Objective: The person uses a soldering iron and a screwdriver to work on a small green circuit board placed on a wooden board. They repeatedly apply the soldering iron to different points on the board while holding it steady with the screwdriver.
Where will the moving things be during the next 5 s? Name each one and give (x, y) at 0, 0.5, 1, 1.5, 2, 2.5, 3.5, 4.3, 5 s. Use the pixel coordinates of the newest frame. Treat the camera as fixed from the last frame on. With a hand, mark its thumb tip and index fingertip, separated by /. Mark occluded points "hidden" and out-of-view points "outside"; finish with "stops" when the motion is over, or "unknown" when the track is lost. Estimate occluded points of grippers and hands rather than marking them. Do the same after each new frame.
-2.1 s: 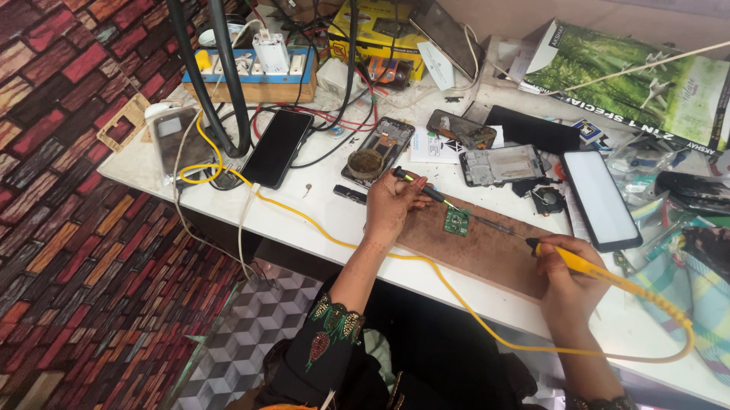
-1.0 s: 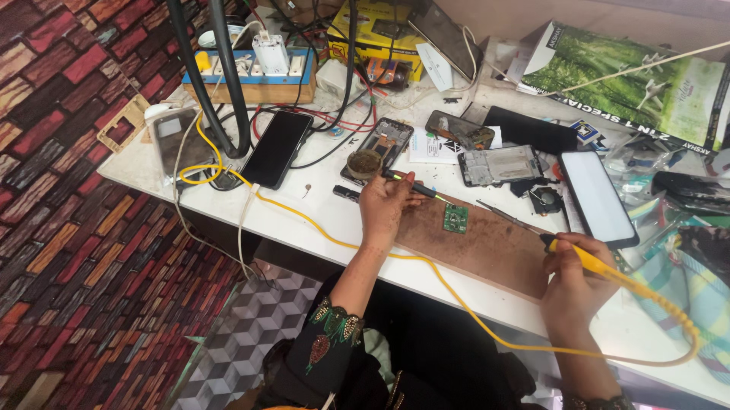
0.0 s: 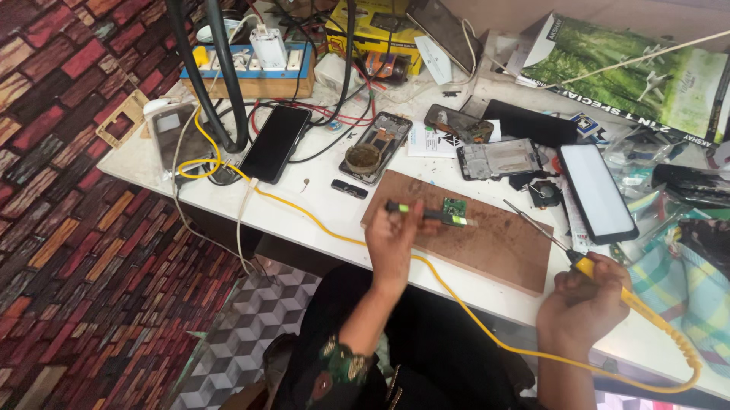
yellow soldering iron: (585, 266) (582, 268) (578, 267) (577, 268) (577, 268) (578, 269) (588, 327) (584, 322) (584, 320)
black and green precision screwdriver: (431, 214) (444, 244) (446, 245) (446, 244) (447, 244) (445, 243) (441, 240) stops
left hand: (418, 204)/(415, 209) (437, 238)/(430, 237) (436, 240)/(433, 237) (439, 239)/(434, 237) (439, 240)/(435, 238) (439, 239)/(434, 237) (433, 235)/(428, 236) stops
right hand: (603, 269)/(600, 264) (601, 268)/(597, 266) (593, 269)/(590, 264) (594, 270)/(594, 266) (595, 268)/(589, 263) (595, 270)/(589, 264) (609, 338)/(595, 328) (604, 332)/(592, 325) (605, 328)/(590, 322)

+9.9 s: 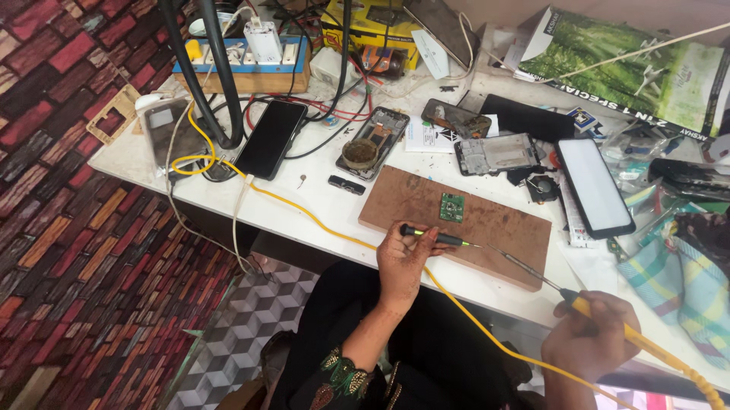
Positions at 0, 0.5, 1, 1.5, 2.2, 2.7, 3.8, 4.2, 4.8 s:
yellow soldering iron: (582, 306) (580, 283) (589, 255) (583, 240) (583, 253) (589, 269) (591, 269) (592, 269) (595, 283)
black and green precision screwdriver: (440, 237) (435, 229) (380, 176) (381, 186) (368, 205) (443, 243) (423, 246) stops
left hand: (432, 232)/(428, 231) (426, 226)/(420, 226) (366, 175)/(364, 174) (367, 182)/(366, 181) (355, 203)/(349, 201) (431, 241)/(419, 226) (412, 245)/(401, 233) stops
right hand: (602, 311)/(591, 306) (600, 285)/(587, 282) (613, 260)/(602, 249) (606, 243)/(592, 233) (606, 255)/(592, 244) (610, 271)/(601, 262) (612, 272)/(602, 264) (614, 273)/(603, 264) (619, 282)/(616, 277)

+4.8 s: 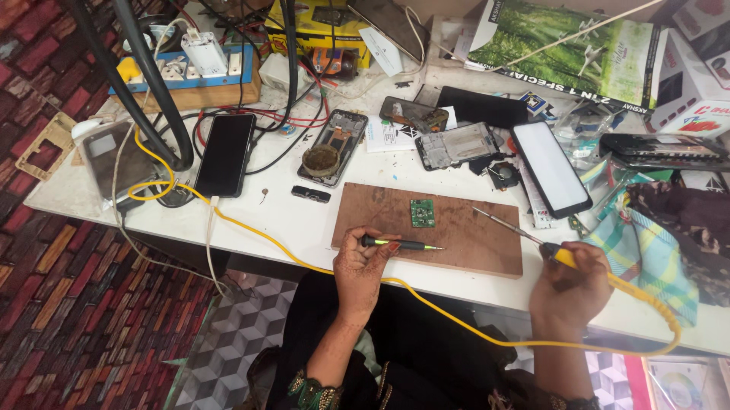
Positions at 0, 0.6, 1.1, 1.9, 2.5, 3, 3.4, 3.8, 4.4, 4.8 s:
yellow soldering iron: (565, 257) (552, 279) (559, 274) (541, 210) (533, 214) stops
black and green precision screwdriver: (403, 244) (403, 244) (402, 242) (380, 195) (387, 194) (386, 185) stops
left hand: (393, 244)/(381, 234) (393, 245)/(382, 234) (392, 242)/(379, 233) (370, 192)/(358, 184) (377, 189)/(369, 183) (377, 179)/(365, 175) (380, 184)/(369, 178) stops
right hand: (586, 254)/(583, 250) (573, 281)/(560, 277) (581, 277)/(573, 269) (558, 206)/(549, 201) (547, 210)/(543, 206) (550, 211)/(544, 206) (548, 212)/(542, 208) stops

